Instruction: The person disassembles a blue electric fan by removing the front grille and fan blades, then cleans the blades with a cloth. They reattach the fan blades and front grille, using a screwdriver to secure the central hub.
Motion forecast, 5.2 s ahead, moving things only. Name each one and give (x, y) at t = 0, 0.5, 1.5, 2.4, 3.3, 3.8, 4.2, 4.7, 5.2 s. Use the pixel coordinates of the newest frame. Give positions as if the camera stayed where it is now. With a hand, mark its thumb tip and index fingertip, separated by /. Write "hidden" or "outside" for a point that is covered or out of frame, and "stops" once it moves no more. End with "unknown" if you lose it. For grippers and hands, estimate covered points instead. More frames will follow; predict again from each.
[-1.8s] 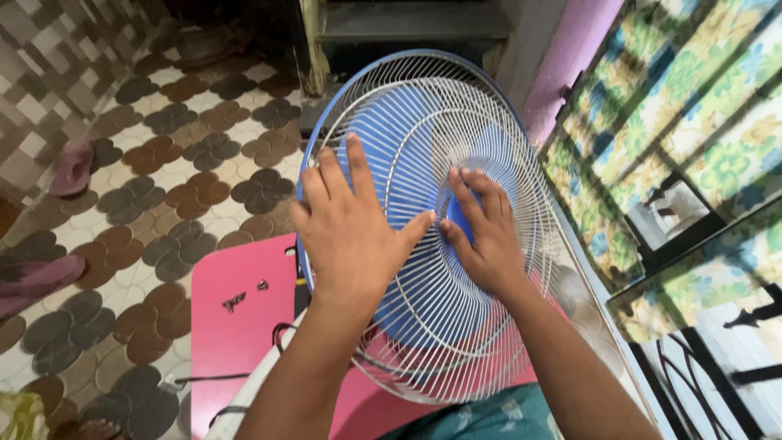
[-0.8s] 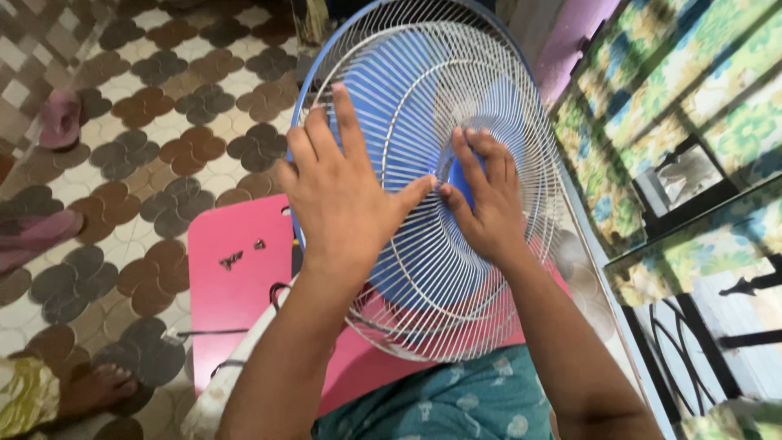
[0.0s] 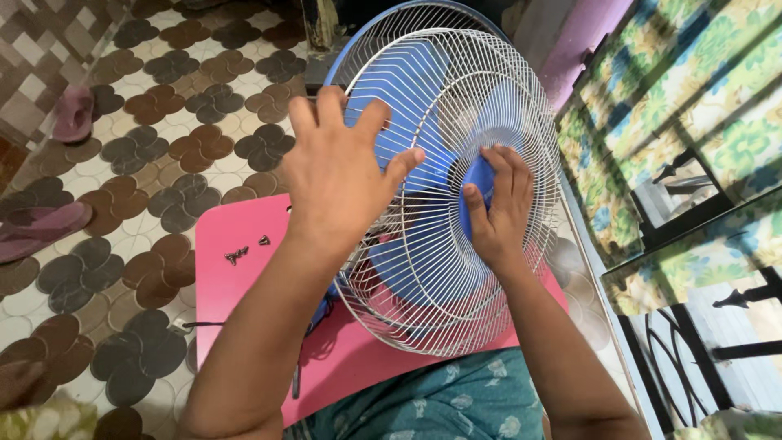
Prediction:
white wire front grille with blue center: (458, 193) (456, 198) (463, 216) (459, 215) (456, 218) (511, 172) (549, 101) (492, 130) (286, 86)
left hand: (418, 159)/(379, 121) (410, 161)/(378, 128) (390, 131)/(373, 123) (412, 138)/(359, 107) (395, 132)/(368, 103) (455, 84)/(432, 11) (589, 29)/(496, 15) (274, 135)/(247, 86) (59, 210)/(48, 151)
right hand: (467, 188)/(484, 154) (464, 193)/(482, 156) (495, 205)/(505, 172) (509, 173)/(531, 140) (564, 176)/(549, 187) (661, 164)/(634, 144) outside/(722, 42) outside/(764, 21) outside

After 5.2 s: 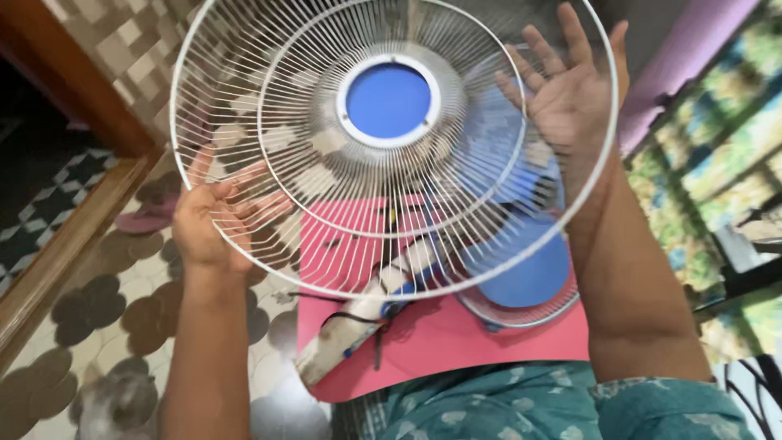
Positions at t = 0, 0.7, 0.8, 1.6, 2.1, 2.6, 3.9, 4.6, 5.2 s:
white wire front grille with blue center: (391, 108) (219, 156) (213, 174) (225, 272) (233, 274) stops
black round blade cap: hidden (538, 188) (538, 188) (538, 188) (538, 188) (538, 188) (543, 199) (537, 203) (544, 206)
left hand: (218, 189)/(213, 145) (162, 258)/(135, 246) (172, 271)/(144, 266) (227, 338)/(195, 346) (217, 315)/(197, 324) (423, 154)/(409, 116) (517, 216)/(524, 172) stops
right hand: (624, 30)/(566, 13) (298, 136)/(307, 119) (283, 161)/(290, 144) (279, 206)/(286, 197) (263, 179)/(267, 168) (521, 156)/(537, 140) (540, 191)/(564, 202) (540, 204)/(555, 193) (552, 208)/(558, 186)

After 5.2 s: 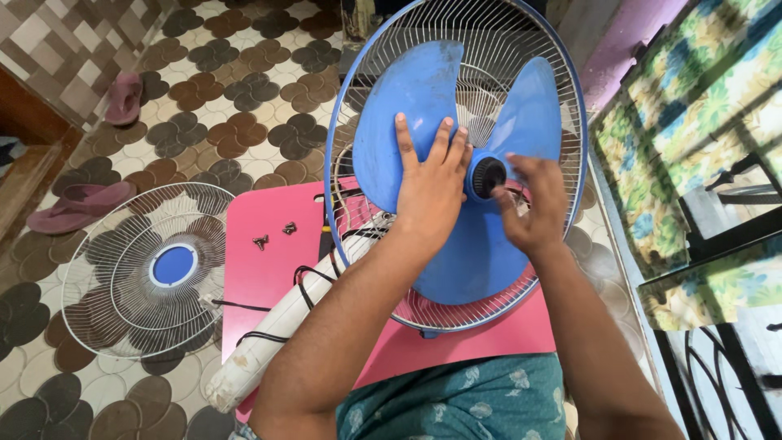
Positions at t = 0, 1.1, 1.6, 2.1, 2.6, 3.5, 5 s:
black round blade cap: (489, 177) (490, 176) (487, 177) (489, 176) (490, 175) (508, 198) (265, 215)
left hand: (462, 196)/(468, 143) (463, 195)/(468, 142) (462, 195)/(466, 142) (461, 195)/(466, 141) (461, 194)/(465, 141) (497, 230)/(521, 168) (385, 154)/(383, 133)
right hand: (495, 180)/(501, 155) (490, 188)/(499, 156) (488, 190)/(485, 162) (486, 184)/(503, 151) (478, 194)/(499, 157) (538, 203)/(510, 159) (489, 184)/(497, 173)

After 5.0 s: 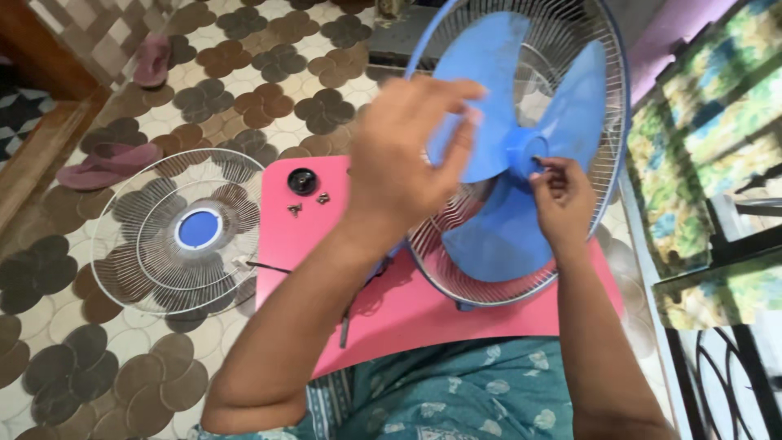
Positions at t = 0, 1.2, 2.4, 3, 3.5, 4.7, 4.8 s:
blue three-blade fan propeller: (525, 153) (527, 158) (535, 153) (535, 158) (533, 161) (537, 166) (549, 169)
fan body with blue-rimmed rear grille: (511, 149) (503, 145) (499, 145) (498, 147) (494, 146) (501, 148) (500, 149)
left hand: (457, 124)/(459, 102) (438, 164)/(424, 174) (441, 137)/(449, 106) (437, 222)/(427, 204) (410, 58)/(401, 36) stops
right hand: (533, 168)/(541, 158) (493, 178)/(542, 133) (497, 169)/(526, 126) (498, 179)/(526, 124) (512, 197)/(503, 155) (504, 201)/(506, 161) (506, 183)/(532, 140)

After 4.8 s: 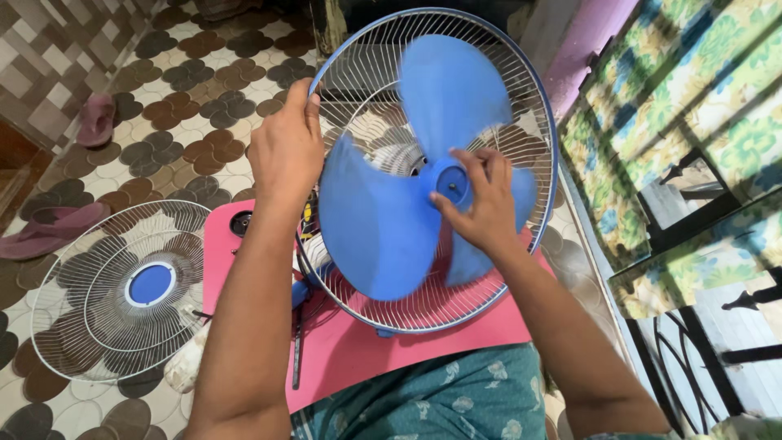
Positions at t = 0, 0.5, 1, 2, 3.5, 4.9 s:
left hand: (314, 96)/(309, 83) (315, 97)/(311, 84) (317, 100)/(309, 80) (331, 70)/(331, 68) (330, 82)/(321, 81) (460, 187)/(420, 172)
right hand: (432, 199)/(447, 157) (425, 207)/(442, 152) (452, 212)/(431, 190) (437, 194)/(456, 158) (431, 221)/(435, 169) (466, 190)/(447, 210)

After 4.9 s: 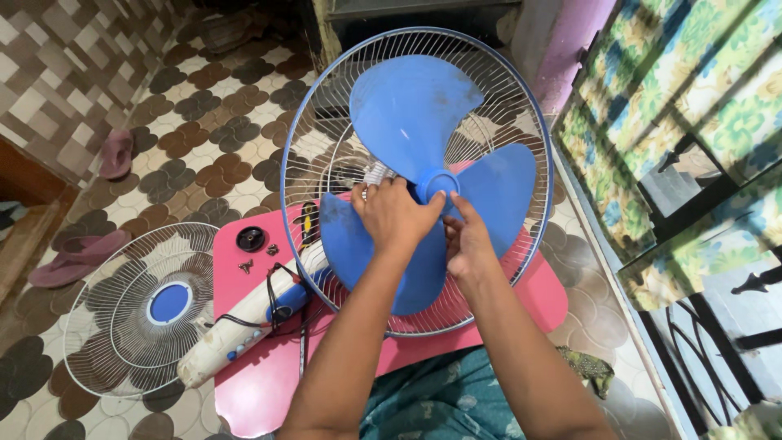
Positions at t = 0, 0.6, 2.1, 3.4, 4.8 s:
blue three-blade fan propeller: (437, 187) (439, 189) (439, 183) (438, 192) (431, 202)
left hand: (442, 192)/(403, 180) (448, 195)/(405, 184) (438, 185)/(414, 188) (320, 116)/(311, 100) (328, 75)/(320, 77)
right hand: (452, 194)/(436, 215) (450, 195)/(437, 211) (449, 193)/(435, 210) (418, 222)/(447, 169) (431, 221)/(422, 182)

